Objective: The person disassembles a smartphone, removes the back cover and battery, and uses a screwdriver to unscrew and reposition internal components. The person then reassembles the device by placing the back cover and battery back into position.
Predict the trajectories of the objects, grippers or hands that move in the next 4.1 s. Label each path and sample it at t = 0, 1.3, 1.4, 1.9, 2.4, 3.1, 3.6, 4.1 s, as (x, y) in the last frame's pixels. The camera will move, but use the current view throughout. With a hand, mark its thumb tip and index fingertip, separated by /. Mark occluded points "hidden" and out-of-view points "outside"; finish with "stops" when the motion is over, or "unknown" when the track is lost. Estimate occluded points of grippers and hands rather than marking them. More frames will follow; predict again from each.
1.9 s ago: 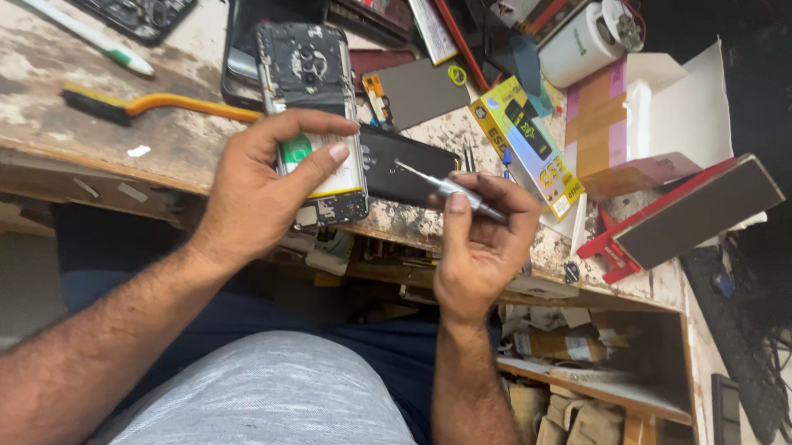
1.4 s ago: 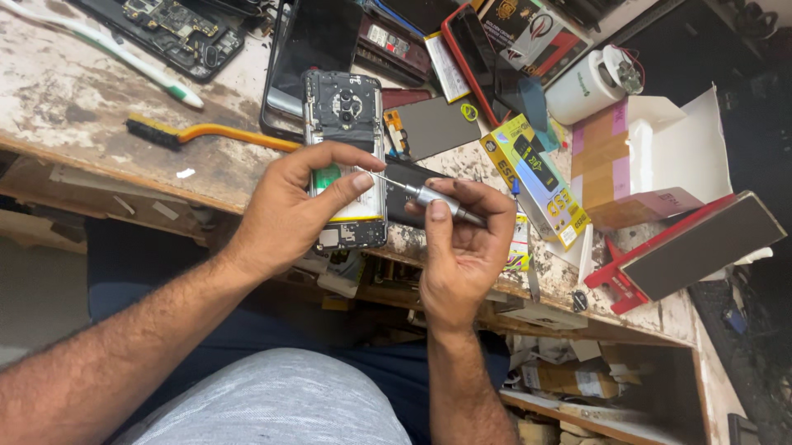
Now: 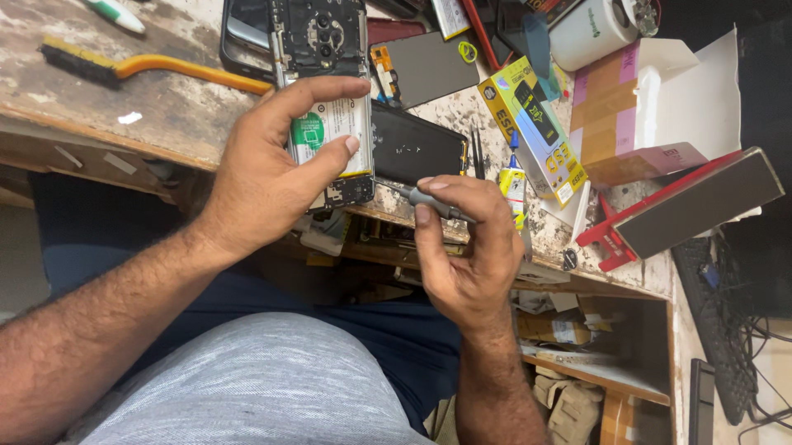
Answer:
small silver precision screwdriver: (424, 200) (412, 190) (410, 192) (412, 189) (409, 193) (407, 198) (403, 209) (466, 177)
right hand: (425, 206)/(443, 190) (404, 210)/(422, 181) (408, 208)/(430, 182) (408, 205)/(443, 202) (402, 208)/(424, 189) (396, 212)/(415, 191) (399, 225)/(415, 212) (453, 175)/(473, 162)

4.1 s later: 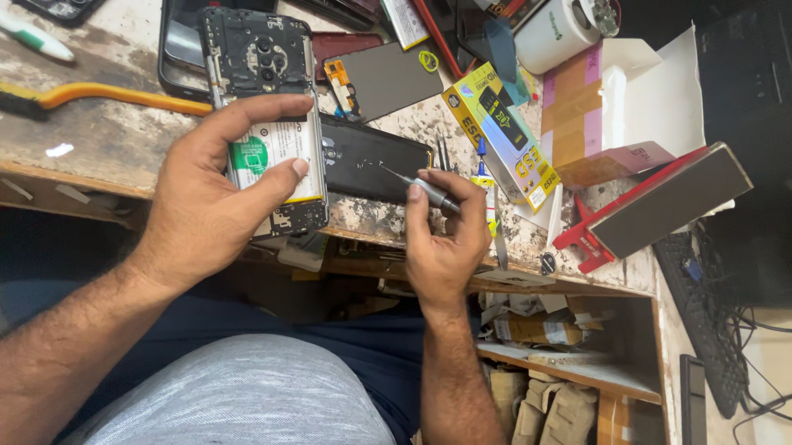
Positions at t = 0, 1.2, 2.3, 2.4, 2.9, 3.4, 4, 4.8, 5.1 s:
opened smartphone with exposed battery: (266, 122) (269, 136) (249, 106) (244, 97) (239, 96) (236, 94) (234, 90) stops
small silver precision screwdriver: (429, 190) (375, 189) (409, 209) (394, 221) (335, 228) (313, 225) (310, 218) (309, 218) (291, 218)
left hand: (299, 168)/(305, 108) (298, 159)/(311, 143) (268, 154)/(274, 64) (262, 161)/(256, 51) (259, 157)/(238, 41) (258, 157)/(241, 41) (257, 154)/(239, 36) (252, 149)/(230, 29) (258, 152)/(234, 34)
right hand: (417, 189)/(436, 174) (364, 197)/(393, 176) (399, 210)/(434, 191) (388, 230)/(419, 206) (335, 238)/(346, 214) (314, 232)/(318, 213) (312, 236)/(336, 220) (318, 230)/(323, 208) (302, 238)/(285, 200)

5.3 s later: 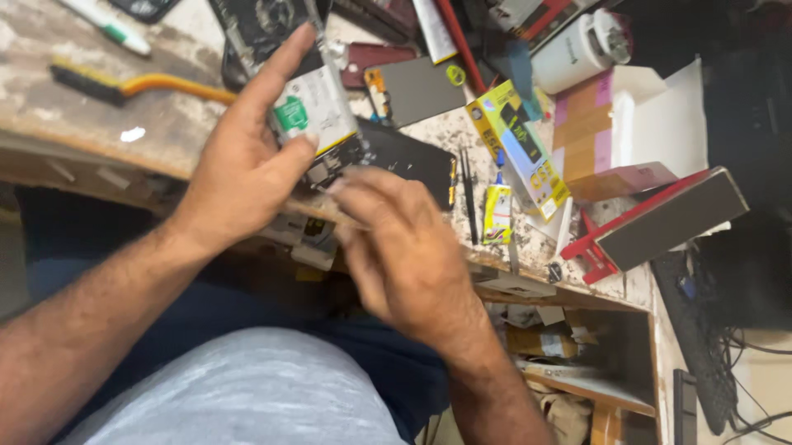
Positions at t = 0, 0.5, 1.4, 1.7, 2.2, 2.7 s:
opened smartphone with exposed battery: (291, 80) (302, 78) (287, 89) (290, 96) (296, 100) (311, 110)
small silver precision screwdriver: (345, 209) (351, 203) (459, 199) (442, 187) (454, 179) (398, 158)
left hand: (310, 140)/(306, 32) (316, 141)/(315, 35) (300, 148)/(297, 51) (310, 149)/(309, 61) (320, 139)/(335, 117) (328, 134)/(343, 125)
right hand: (352, 222)/(353, 187) (352, 232)/(353, 200) (450, 194)/(471, 179) (433, 185)/(449, 169) (453, 179)/(476, 166) (411, 168)/(425, 145)

